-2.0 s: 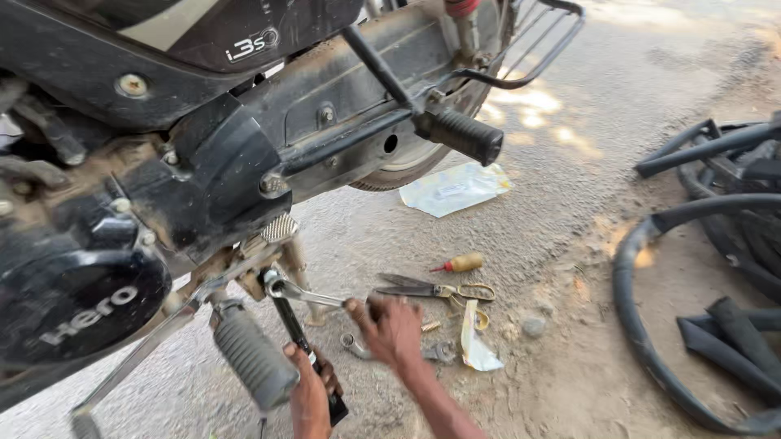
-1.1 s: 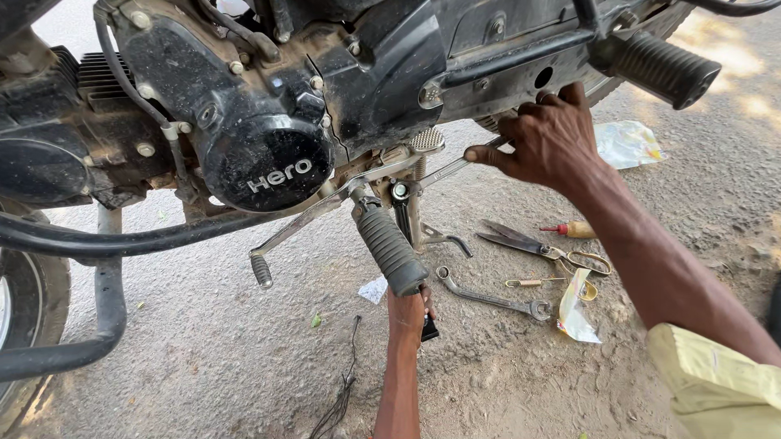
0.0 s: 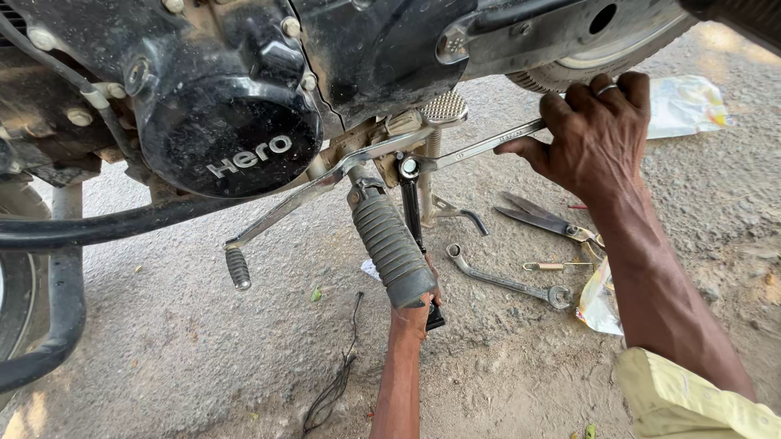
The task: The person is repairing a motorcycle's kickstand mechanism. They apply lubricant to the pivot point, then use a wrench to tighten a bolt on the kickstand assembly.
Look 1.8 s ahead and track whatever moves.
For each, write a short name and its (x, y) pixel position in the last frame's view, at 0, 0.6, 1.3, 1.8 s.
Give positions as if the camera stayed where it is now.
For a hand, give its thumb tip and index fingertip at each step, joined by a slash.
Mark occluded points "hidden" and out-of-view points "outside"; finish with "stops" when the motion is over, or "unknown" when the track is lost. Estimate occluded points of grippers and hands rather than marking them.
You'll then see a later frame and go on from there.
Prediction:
silver offset ring wrench: (512, 134) (511, 177) (501, 199) (483, 204)
left hand: (434, 272)/(433, 259) (433, 272)/(430, 259) (422, 255)/(428, 261) (405, 243)/(423, 264)
right hand: (501, 152)/(561, 125) (498, 181)/(546, 198) (486, 202)/(522, 220) (466, 210)/(497, 222)

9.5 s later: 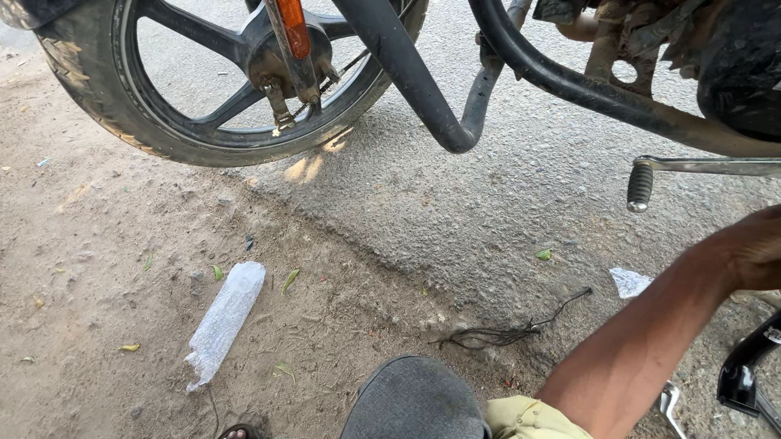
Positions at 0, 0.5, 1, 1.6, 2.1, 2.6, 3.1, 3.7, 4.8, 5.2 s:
silver offset ring wrench: (674, 421) (674, 421) (674, 421) (674, 421) (674, 421) (674, 421) (674, 421) outside outside outside
black kickstand: (750, 351) (750, 351) (750, 351) (750, 351) (750, 351) (750, 351) (750, 351) outside outside outside

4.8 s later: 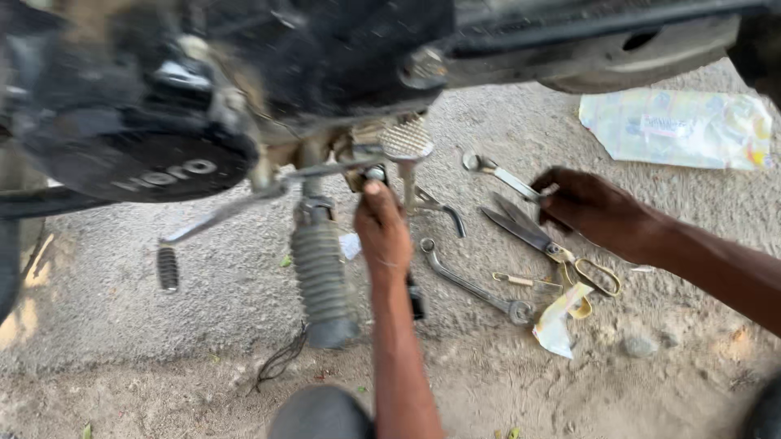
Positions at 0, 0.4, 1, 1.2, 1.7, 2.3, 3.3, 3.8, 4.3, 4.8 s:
silver offset ring wrench: (543, 201) (526, 177) (407, 201) (377, 210) (345, 224) (431, 188) (409, 214) (342, 226) (412, 181) (463, 174)
black kickstand: (406, 268) (392, 261) (404, 243) (401, 248) (396, 250) (394, 251) stops
left hand: (372, 188)/(396, 214) (368, 193)/(388, 224) (344, 181)/(377, 216) (337, 183)/(370, 216) (336, 193)/(364, 220) (332, 191)/(365, 222) (332, 196)/(361, 215) (331, 201)/(364, 223) (331, 198)/(361, 220) (334, 197)/(361, 217)
right hand: (537, 201)/(524, 199) (520, 195)/(503, 200) (403, 211)/(394, 215) (379, 221)/(370, 231) (347, 231)/(336, 226) (430, 183)/(431, 203) (397, 224)/(393, 221) (347, 253)/(327, 223) (423, 196)/(395, 179) (455, 179)/(462, 192)

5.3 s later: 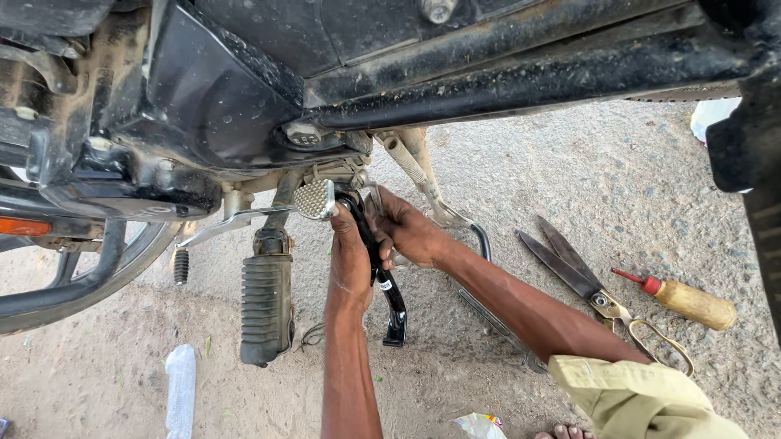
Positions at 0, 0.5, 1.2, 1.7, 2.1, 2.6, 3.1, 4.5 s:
silver offset ring wrench: (382, 219) (370, 212) (375, 209) (416, 219) (462, 168) (457, 209) (468, 185) (368, 223)
left hand: (328, 214)/(377, 225) (335, 212)/(377, 232) (335, 213)/(380, 223) (333, 210)/(372, 234) (332, 208)/(370, 230) (332, 210)/(366, 232) (333, 210)/(367, 230) (335, 214)/(349, 214)
right hand: (371, 220)/(365, 216) (365, 213)/(356, 208) (370, 219)/(356, 214) (406, 222)/(412, 238) (463, 155)/(480, 176) (473, 207)/(476, 209) (460, 193)/(469, 193) (360, 242)/(351, 209)

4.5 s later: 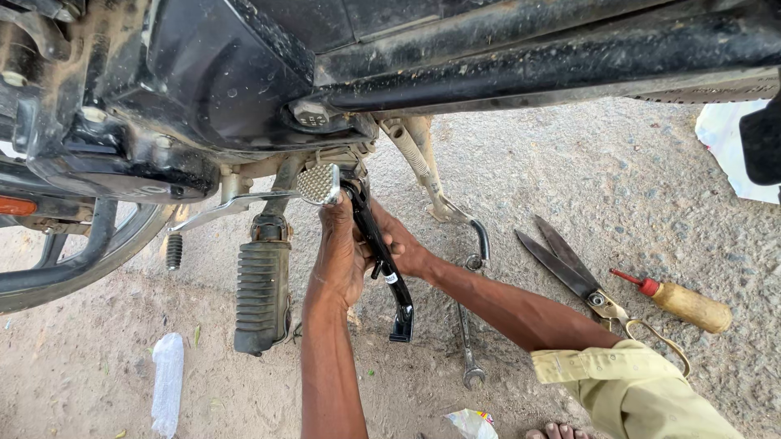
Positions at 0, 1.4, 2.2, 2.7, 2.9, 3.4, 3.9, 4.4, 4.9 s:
silver offset ring wrench: (369, 213) (461, 189) (374, 208) (427, 194) (469, 167) (392, 224) (367, 202) (470, 162) (470, 206)
left hand: (338, 201)/(351, 203) (339, 194)/(365, 192) (339, 202)/(359, 212) (343, 201)/(354, 207) (341, 199)/(351, 202) (337, 198)/(358, 209) stops
right hand: (360, 233)/(351, 199) (469, 190)/(472, 199) (373, 213)/(363, 189) (442, 210)/(425, 200) (452, 159)/(479, 181) (398, 241)/(387, 232) (354, 230)/(345, 201) (450, 167)/(458, 179) (457, 199)/(472, 211)

